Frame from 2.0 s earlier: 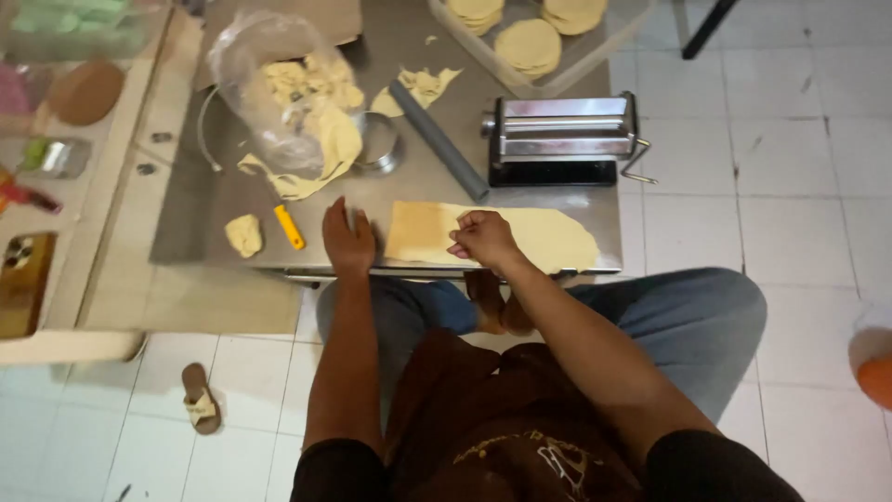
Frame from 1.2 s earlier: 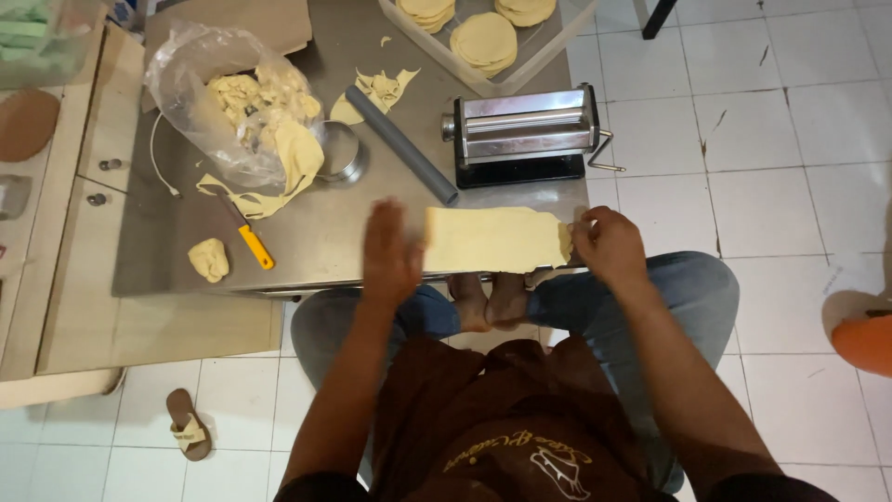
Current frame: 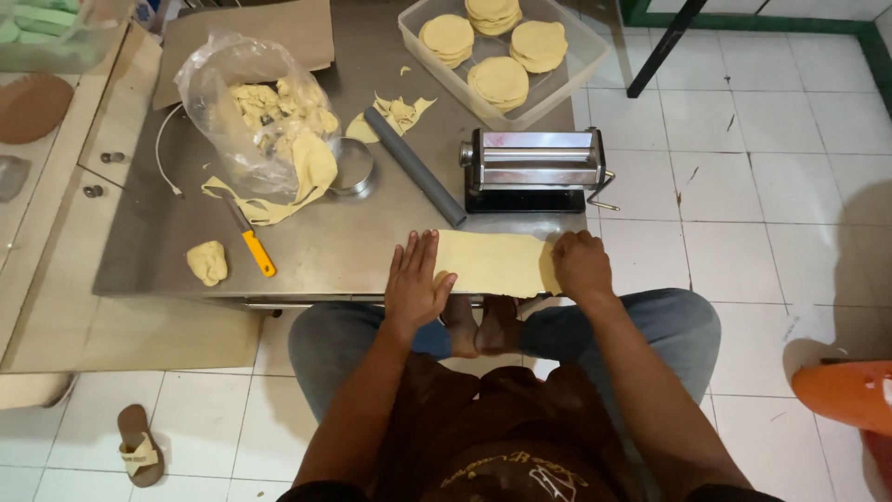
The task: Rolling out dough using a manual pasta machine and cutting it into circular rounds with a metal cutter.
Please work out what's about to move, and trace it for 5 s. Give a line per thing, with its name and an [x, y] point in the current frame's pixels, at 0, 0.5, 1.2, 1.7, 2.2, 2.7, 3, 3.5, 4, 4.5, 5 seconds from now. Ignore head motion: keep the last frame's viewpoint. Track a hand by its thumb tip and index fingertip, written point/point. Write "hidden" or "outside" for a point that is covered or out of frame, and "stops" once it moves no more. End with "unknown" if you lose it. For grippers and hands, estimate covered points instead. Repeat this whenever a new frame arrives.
dough sheet: [496, 264] [497, 264] [539, 307] [616, 96] [619, 35] [587, 51] [584, 59] [580, 75] [573, 77] [559, 110] [555, 126]
pasta machine crank handle: [601, 191] [601, 191] [601, 191] [601, 191] [613, 144] [626, 216] [589, 191] [609, 162] [616, 149] [630, 149] [641, 150]
left hand: [456, 277]/[435, 234] [443, 265]/[419, 228] [457, 257]/[501, 259] [554, 94]/[605, 67] [556, 8]/[610, 17] [553, 6]/[594, 24] [551, 16]/[594, 40] [555, 36]/[600, 58] [556, 45]/[593, 58] [544, 88]/[544, 84] [556, 102]/[540, 97]
right hand: [560, 253]/[564, 251] [551, 260]/[555, 248] [526, 241]/[498, 237] [582, 247]/[582, 223] [669, 90]/[661, 94] [683, 251]/[645, 239] [589, 155]/[584, 163] [623, 110]/[618, 112] [643, 100]/[652, 101] [661, 119]/[670, 112] [679, 107]/[686, 126]

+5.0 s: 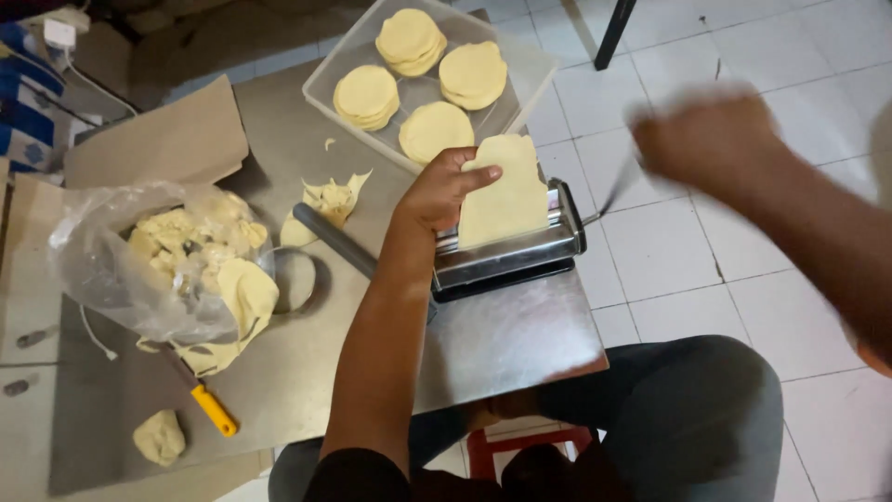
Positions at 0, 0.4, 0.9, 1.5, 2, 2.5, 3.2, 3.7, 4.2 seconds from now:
dough sheet: [505, 195] [509, 207] [500, 213] [515, 222] [490, 234] [496, 248] [504, 267] [514, 276] [510, 283]
pasta machine crank handle: [619, 185] [624, 267] [604, 267] [606, 269] [566, 240] [571, 172] [581, 169] [577, 239] [584, 252]
left hand: [497, 169]/[483, 153] [509, 191]/[526, 173] [503, 195]/[521, 171] [499, 190]/[501, 167] [491, 292]/[459, 269] [496, 267]/[501, 268] [518, 291]/[491, 262] [517, 295]/[519, 271] [537, 313]/[530, 294]
right hand: [651, 135]/[667, 150] [660, 353]/[677, 355] [613, 350]/[622, 329] [636, 358]/[639, 341] [569, 271]/[573, 266] [572, 113]/[572, 119] [598, 101]/[596, 95] [601, 252]/[589, 207] [547, 317]/[522, 298]

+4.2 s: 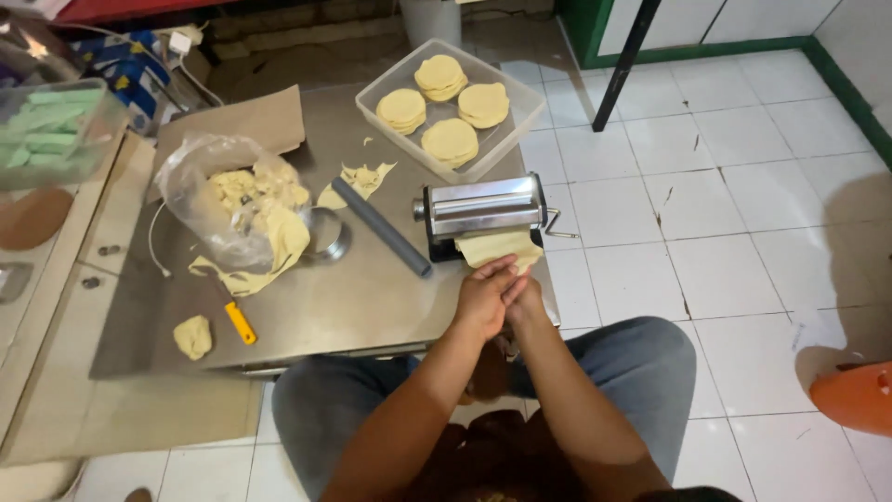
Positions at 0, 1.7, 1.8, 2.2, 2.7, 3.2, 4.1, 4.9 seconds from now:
dough sheet: [498, 251] [575, 372] [552, 378] [445, 303] [427, 304] stops
metal ring cutter: [325, 234] [325, 234] [325, 234] [325, 234] [325, 234] [325, 234] [326, 235] [335, 304]
left hand: [515, 266]/[512, 255] [431, 292]/[496, 263] [405, 310]/[468, 273] [277, 330]/[315, 273] [276, 340]/[305, 287] [208, 307]/[211, 281] [306, 304]/[306, 296] [317, 295]/[319, 286]

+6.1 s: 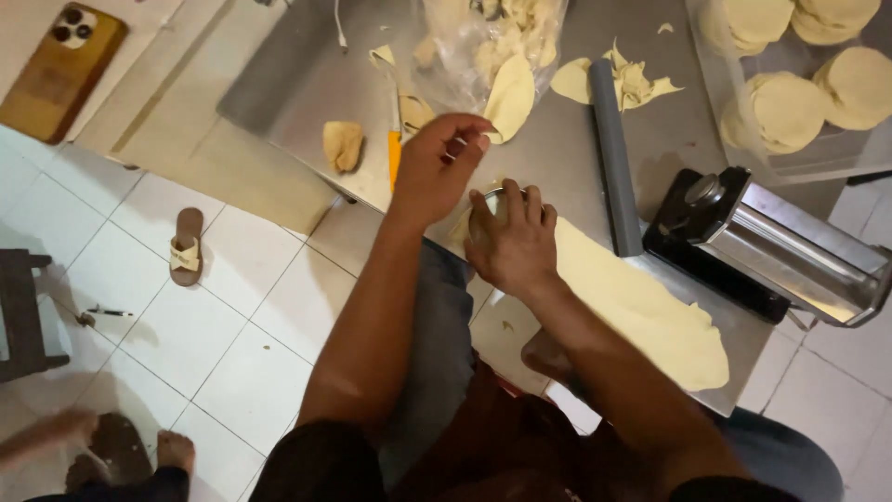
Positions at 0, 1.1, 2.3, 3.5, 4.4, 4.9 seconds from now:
metal ring cutter: [502, 220] [509, 229] [570, 271] [567, 270] [638, 307] [642, 323]
left hand: [480, 137]/[486, 125] [481, 126]/[470, 123] [554, 238]/[559, 233] [534, 206]/[533, 189] [620, 285]/[634, 274] [630, 291]/[629, 286]
right hand: [470, 241]/[474, 199] [485, 253]/[498, 196] [598, 320]/[598, 298] [530, 281]/[543, 242] [667, 350]/[700, 313] [689, 358]/[725, 331]

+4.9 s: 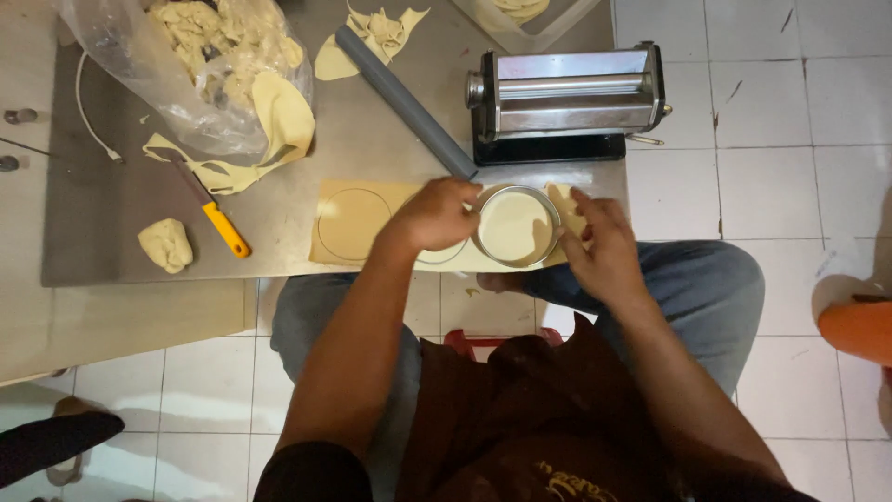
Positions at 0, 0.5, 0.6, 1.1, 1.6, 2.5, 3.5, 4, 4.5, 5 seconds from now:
dough sheet: [467, 226] [467, 226] [467, 226] [467, 226] [467, 226] [467, 226] [466, 233] [401, 236] [344, 34] [355, 51]
metal ring cutter: [516, 226] [509, 223] [509, 222] [507, 222] [512, 220] [346, 108] stops
left hand: [474, 209]/[479, 205] [388, 147]/[389, 118] [368, 132]/[368, 101] [313, 100]/[319, 75] [346, 112]/[350, 94] [311, 167]/[316, 176] [382, 174]/[392, 155] [378, 152]/[378, 122] [297, 101]/[372, 73] [354, 47]/[348, 32]
right hand: [564, 232]/[576, 191] [469, 235]/[472, 195] [469, 239]/[469, 199] [473, 252]/[465, 213] [474, 239]/[472, 200] [324, 160]/[295, 113] [586, 210]/[587, 200] [417, 201]/[413, 188] outside [489, 280]/[478, 259]

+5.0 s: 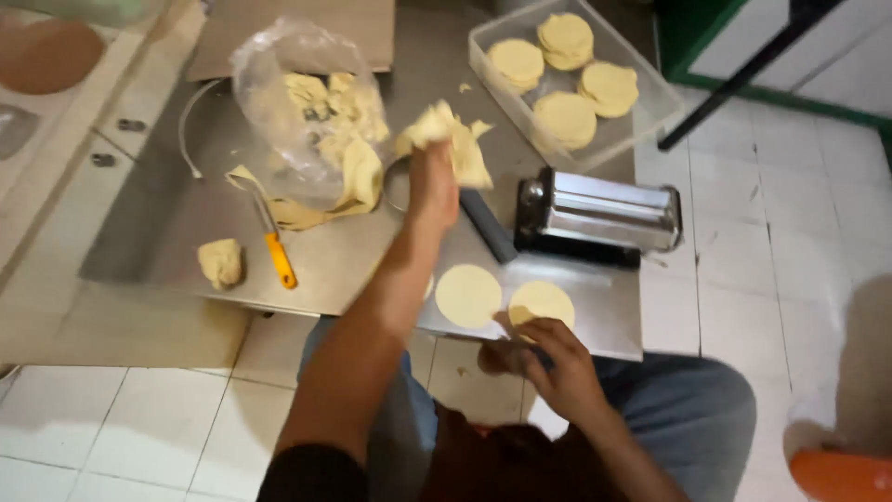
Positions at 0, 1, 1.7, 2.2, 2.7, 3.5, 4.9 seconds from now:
dough round: [541, 307] [531, 313] [592, 236] [626, 45] [603, 69] stops
dough round: [468, 296] [468, 296] [468, 296] [468, 296] [468, 296] [466, 292] [629, 53]
left hand: [447, 137]/[444, 126] [540, 289]/[547, 278] [506, 219]/[516, 193] [420, 157]/[425, 154] [414, 154]/[421, 149] [470, 252]/[470, 253] [461, 171]/[460, 163]
right hand: [526, 351]/[519, 330] [553, 295]/[558, 290] [600, 227]/[591, 216] [631, 62]/[636, 40] [632, 92]/[647, 86] [486, 269]/[487, 267] [644, 50]/[651, 52]

